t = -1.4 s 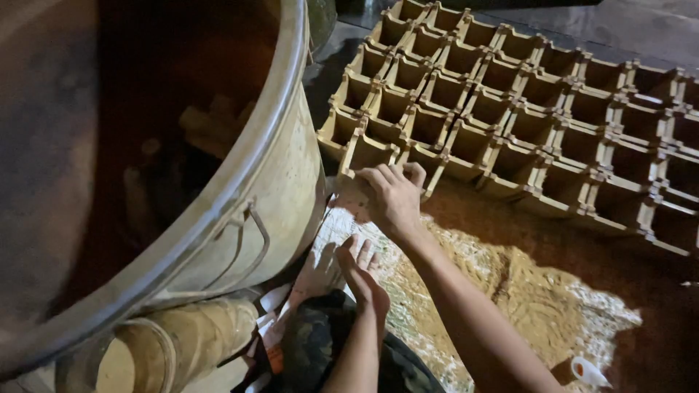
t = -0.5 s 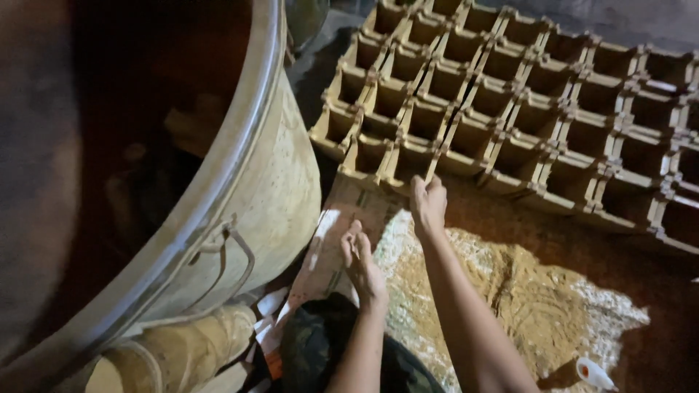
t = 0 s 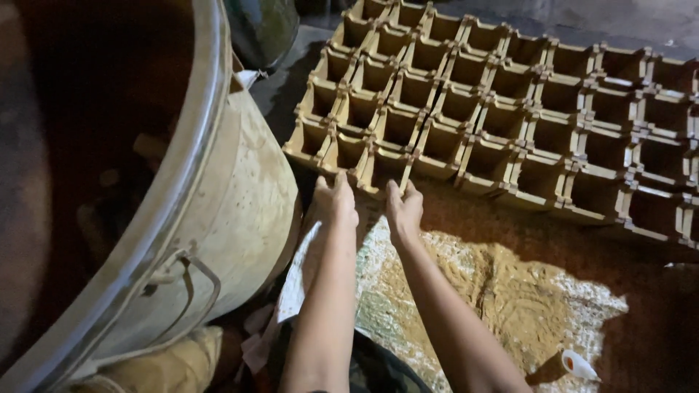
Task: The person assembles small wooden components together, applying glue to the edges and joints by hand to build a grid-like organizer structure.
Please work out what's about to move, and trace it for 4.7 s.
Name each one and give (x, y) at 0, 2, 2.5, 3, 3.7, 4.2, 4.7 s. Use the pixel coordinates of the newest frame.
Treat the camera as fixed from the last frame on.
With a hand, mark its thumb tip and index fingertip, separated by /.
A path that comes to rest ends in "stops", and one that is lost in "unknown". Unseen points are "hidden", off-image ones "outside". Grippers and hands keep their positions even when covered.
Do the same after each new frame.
right hand: (390, 184)/(394, 185) outside outside unknown

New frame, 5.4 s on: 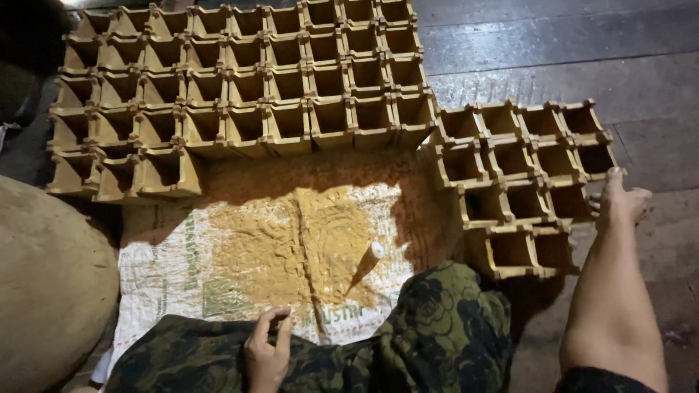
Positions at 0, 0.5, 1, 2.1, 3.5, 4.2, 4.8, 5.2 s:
hollow grooved wooden box: (594, 160) (515, 204) (411, 261) (264, 300) (241, 270) (241, 266) (246, 265) (251, 268)
pair of hollow wooden boxes: (530, 251) (530, 251) (530, 251) (524, 253) (522, 253) (484, 248) stops
left hand: (287, 320)/(287, 312) (290, 319)/(291, 312) (309, 349)/(291, 337) (270, 309)/(253, 313) (245, 276)/(225, 281) (234, 269)/(218, 275) (231, 267)/(221, 273) (236, 266)/(231, 270)

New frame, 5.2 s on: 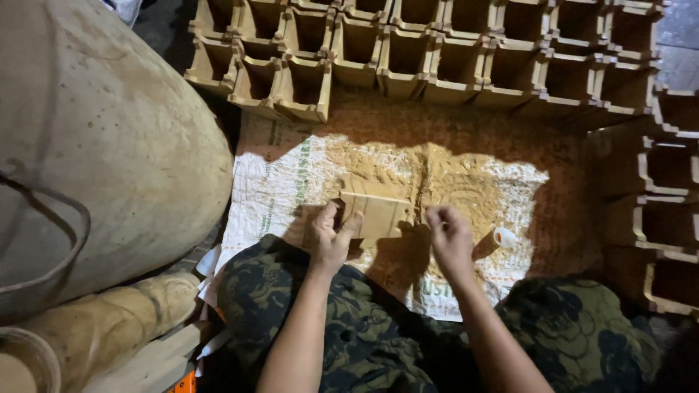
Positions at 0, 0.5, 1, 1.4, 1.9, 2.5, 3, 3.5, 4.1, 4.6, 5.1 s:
hollow grooved wooden box: (374, 216) (384, 231) (377, 224) (381, 222) (382, 225) (382, 224) (384, 224) (383, 224) (355, 212) (388, 223) (389, 225)
left hand: (364, 212)/(354, 213) (358, 224)/(366, 230) (377, 230)/(361, 230) (380, 236)/(359, 238) (378, 239)/(362, 235) (382, 241)/(362, 237) (382, 240)/(364, 238) (383, 242)/(363, 239) (344, 222)/(335, 214) (389, 247)/(369, 242) (388, 248)/(371, 238)
right hand: (429, 217)/(426, 218) (437, 203)/(432, 210) (447, 208)/(447, 204) (421, 220)/(423, 216) (413, 223)/(424, 214) (415, 224)/(425, 216) (417, 220)/(426, 214) (409, 226)/(427, 217) (422, 235)/(419, 228) (421, 223)/(424, 218) (410, 227)/(427, 214)

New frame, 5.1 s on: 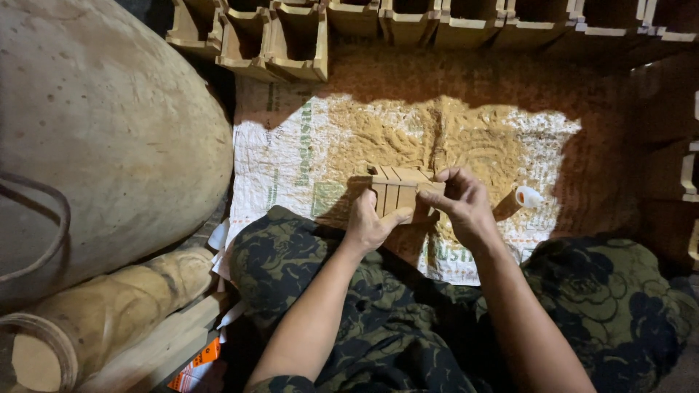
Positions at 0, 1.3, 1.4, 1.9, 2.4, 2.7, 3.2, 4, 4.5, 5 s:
hollow grooved wooden box: (400, 192) (399, 194) (401, 193) (400, 192) (401, 189) (390, 187) (396, 122) (390, 125) (393, 117) (400, 129)
left hand: (399, 216)/(381, 206) (397, 215)/(381, 205) (397, 214)/(381, 205) (402, 216)/(382, 211) (398, 218)/(381, 208) (402, 208)/(380, 202) (379, 137)/(373, 134) (364, 131)/(371, 144) (355, 114)/(376, 114) (371, 137)/(391, 156)
right hand: (421, 194)/(440, 179) (428, 189)/(434, 182) (427, 195)/(435, 181) (419, 185)/(437, 179) (407, 188)/(437, 168) (436, 172)/(457, 159) (460, 160)/(467, 143) (422, 180)/(426, 149) (443, 127)/(446, 131) (393, 107)/(405, 101)

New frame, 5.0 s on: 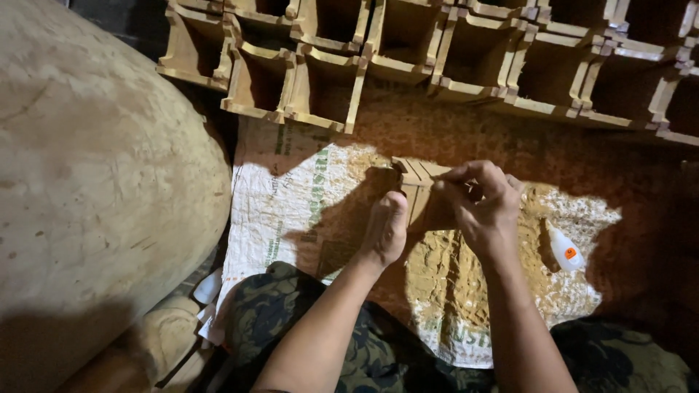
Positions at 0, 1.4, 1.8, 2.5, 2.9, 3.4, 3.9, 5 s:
hollow grooved wooden box: (428, 193) (417, 185) (433, 196) (439, 203) (432, 210) (438, 206) (432, 202) (437, 212)
left hand: (396, 200)/(413, 217) (376, 184)/(394, 187) (384, 189)/(403, 188) (401, 204)/(415, 222) (402, 200)/(420, 215) (398, 202)/(414, 215) (383, 194)/(404, 202) (405, 214)/(425, 225)
right hand: (434, 186)/(449, 183) (464, 242)/(466, 231) (475, 240)/(480, 249) (438, 196)/(456, 188) (430, 187)/(450, 181) (467, 175)/(476, 173) (464, 263)/(462, 245) (432, 206)/(455, 196)

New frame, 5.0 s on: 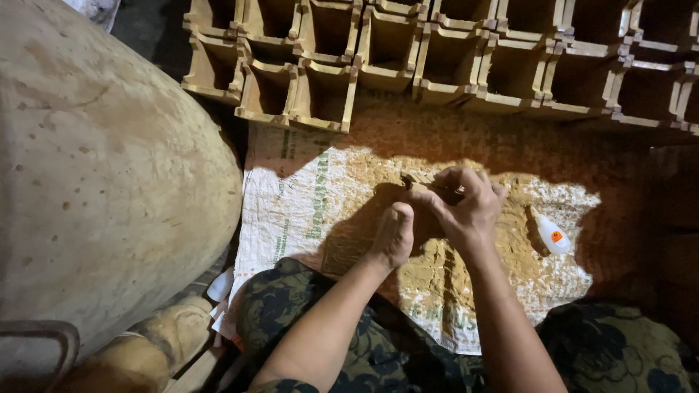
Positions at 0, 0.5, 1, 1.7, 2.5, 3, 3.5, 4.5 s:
hollow grooved wooden box: (429, 205) (427, 207) (430, 210) (434, 216) (430, 215) (429, 218) (422, 214) (429, 223)
left hand: (399, 207)/(419, 220) (397, 201)/(425, 209) (400, 207)/(416, 222) (387, 206)/(405, 227) (388, 207)/(402, 219) (397, 211)/(411, 222) (373, 211)/(397, 209) (388, 222)/(396, 233)
right hand: (420, 192)/(440, 182) (429, 183)/(439, 164) (437, 184)/(453, 175) (457, 220)/(482, 192) (447, 197)/(462, 187) (447, 179)/(452, 175) (462, 256)/(457, 253) (467, 232)/(483, 215)

